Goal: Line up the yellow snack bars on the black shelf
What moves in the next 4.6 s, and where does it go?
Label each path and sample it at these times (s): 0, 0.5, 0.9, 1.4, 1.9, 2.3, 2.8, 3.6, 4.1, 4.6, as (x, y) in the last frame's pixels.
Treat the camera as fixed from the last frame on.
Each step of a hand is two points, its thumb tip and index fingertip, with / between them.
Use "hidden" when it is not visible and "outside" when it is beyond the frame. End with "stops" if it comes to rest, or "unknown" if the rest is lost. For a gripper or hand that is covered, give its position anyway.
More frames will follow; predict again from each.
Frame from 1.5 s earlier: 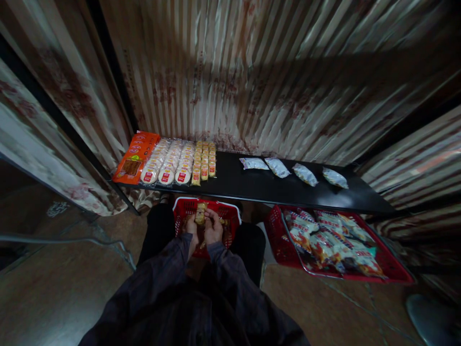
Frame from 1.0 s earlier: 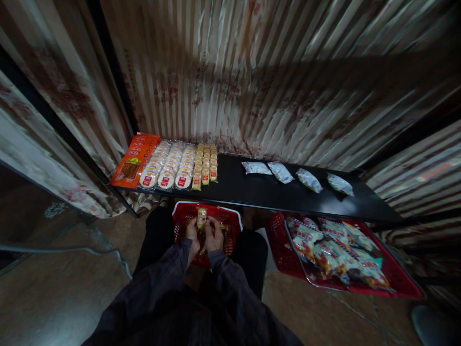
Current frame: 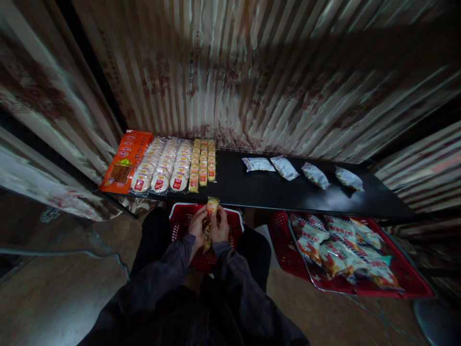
yellow snack bar: (212, 208) (215, 204) (216, 197) (216, 190) (216, 185) (215, 181) (214, 178) stops
left hand: (209, 213)/(209, 207) (212, 209)/(211, 205) (211, 202)/(212, 199) (211, 198)/(213, 193) (210, 193)/(214, 188) stops
right hand: (213, 214)/(215, 206) (216, 209)/(218, 203) (218, 201)/(220, 196) (219, 193)/(220, 190) (218, 188)/(221, 184) (217, 185)/(220, 180) (216, 183)/(219, 177) stops

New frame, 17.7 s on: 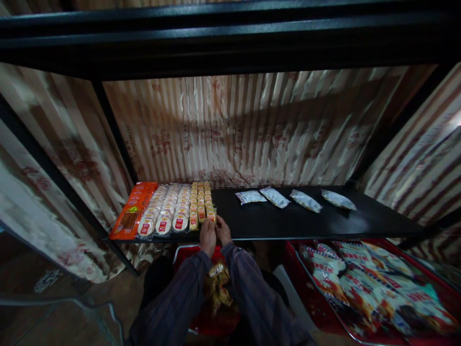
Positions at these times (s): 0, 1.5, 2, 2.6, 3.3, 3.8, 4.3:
left hand: (210, 223)/(211, 219) (210, 223)/(212, 218) (210, 224)/(211, 218) (209, 226)/(209, 219) (209, 230)/(209, 220) (208, 231)/(208, 220) (209, 243)/(211, 229)

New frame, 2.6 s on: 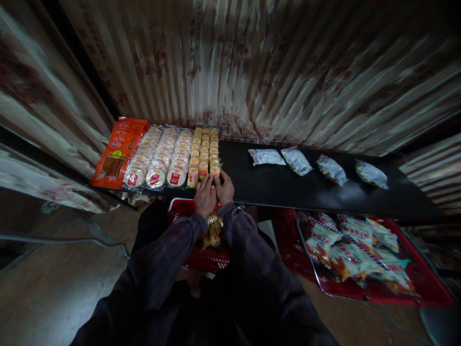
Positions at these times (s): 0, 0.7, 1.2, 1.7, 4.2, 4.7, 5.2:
left hand: (212, 187)/(213, 178) (211, 191)/(212, 179) (210, 191)/(212, 178) (210, 203)/(214, 189) unknown
right hand: (216, 177)/(219, 171) (216, 177)/(221, 170) (216, 179)/(220, 172) (218, 186)/(223, 178) unknown

